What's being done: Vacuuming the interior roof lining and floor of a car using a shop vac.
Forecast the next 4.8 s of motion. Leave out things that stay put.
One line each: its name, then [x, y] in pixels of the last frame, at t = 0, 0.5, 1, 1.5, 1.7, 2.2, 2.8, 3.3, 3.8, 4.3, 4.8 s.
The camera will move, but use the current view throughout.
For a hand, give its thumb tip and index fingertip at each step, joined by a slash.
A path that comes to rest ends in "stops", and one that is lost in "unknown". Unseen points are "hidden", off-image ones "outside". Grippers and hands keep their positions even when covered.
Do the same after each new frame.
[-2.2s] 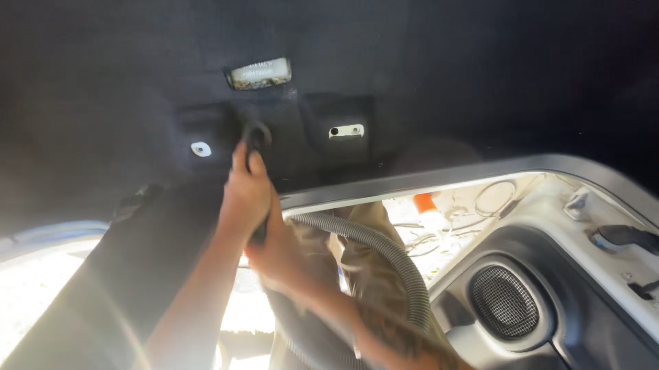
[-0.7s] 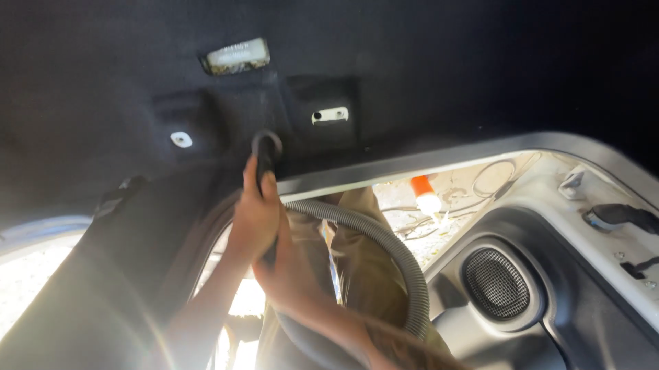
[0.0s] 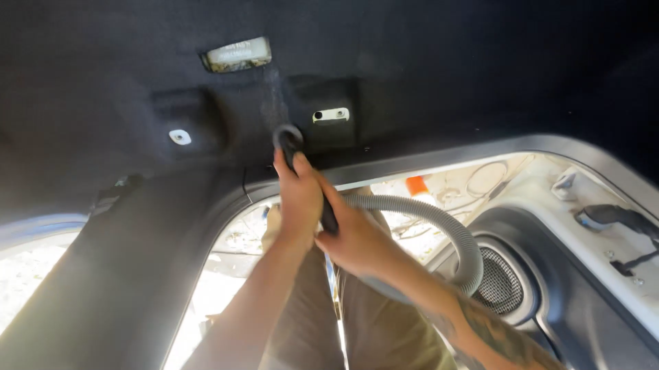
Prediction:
gray vacuum hose with black handle and round brush: [319, 206] [273, 192] [285, 155] [215, 159] [185, 152] [190, 157] [223, 147] [256, 148] [220, 156] [287, 158] [332, 174]
left hand: [299, 154]/[280, 148] [291, 192]/[295, 157] [350, 161]/[374, 141] [284, 173]/[312, 159] [271, 175]/[294, 160] [272, 176]/[301, 157] [295, 176]/[323, 162] [319, 163]/[356, 156] [292, 173]/[325, 158] [339, 162]/[373, 141] [394, 139]/[397, 118]
right hand: [310, 236]/[310, 175] [243, 306]/[253, 238] [274, 248]/[273, 206] [255, 258]/[243, 222] [269, 232]/[251, 215] [405, 145]/[399, 118] [400, 140]/[390, 120] [399, 145]/[391, 123] [407, 144]/[408, 118] [477, 122]/[500, 92] [453, 120]/[469, 89]

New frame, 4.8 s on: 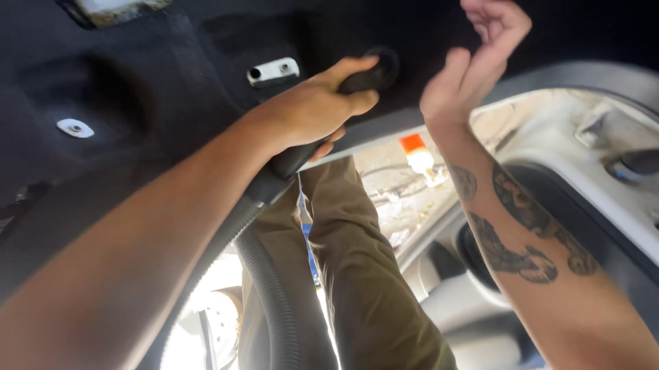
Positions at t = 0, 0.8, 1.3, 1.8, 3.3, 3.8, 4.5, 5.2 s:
gray vacuum hose with black handle and round brush: [291, 159] [298, 122] [299, 94] [296, 76] [314, 39] outside outside outside
left hand: [370, 98]/[375, 65] [366, 90]/[369, 39] [387, 55]/outside [389, 39]/outside [402, 6]/outside outside outside outside
right hand: [457, 57]/[480, 2] [510, 91]/[549, 59] [519, 67]/[537, 41] [505, 67]/[527, 36] [480, 43]/[457, 37] [480, 37]/[454, 31] [475, 36]/[453, 34] [483, 52]/[457, 53]

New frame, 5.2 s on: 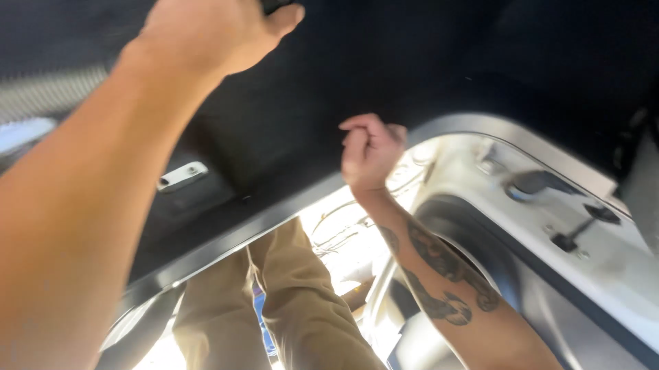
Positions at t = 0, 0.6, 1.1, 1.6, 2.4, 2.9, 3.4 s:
gray vacuum hose with black handle and round brush: [175, 46] [218, 89] [291, 109] [314, 126] outside outside outside
left hand: [290, 10]/[240, 26] [311, 78]/[303, 29] [370, 108]/[371, 74] [369, 114]/[367, 103] outside outside outside
right hand: [362, 127]/[340, 130] [360, 132]/[341, 137] [386, 121]/[401, 86] [389, 107]/[375, 95] [357, 118]/[375, 91] [354, 116]/[371, 89] [347, 112]/[365, 87]

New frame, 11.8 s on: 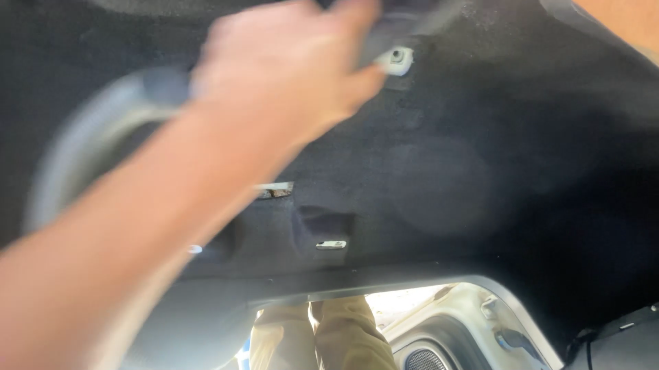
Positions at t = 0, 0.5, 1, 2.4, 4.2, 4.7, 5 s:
gray vacuum hose with black handle and round brush: [242, 80] [248, 84] [226, 71] outside hidden outside outside
left hand: [316, 59]/[287, 14] [313, 61]/[268, 25] [325, 70]/[290, 32] outside unknown

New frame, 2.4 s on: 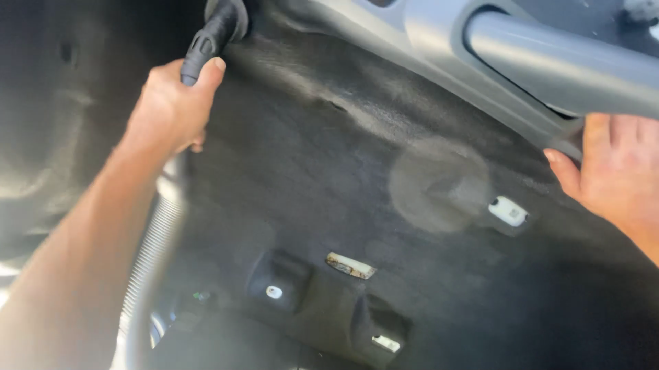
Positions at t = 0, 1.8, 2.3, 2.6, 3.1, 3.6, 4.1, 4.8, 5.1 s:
gray vacuum hose with black handle and round brush: [180, 118] hidden outside outside outside outside outside outside outside

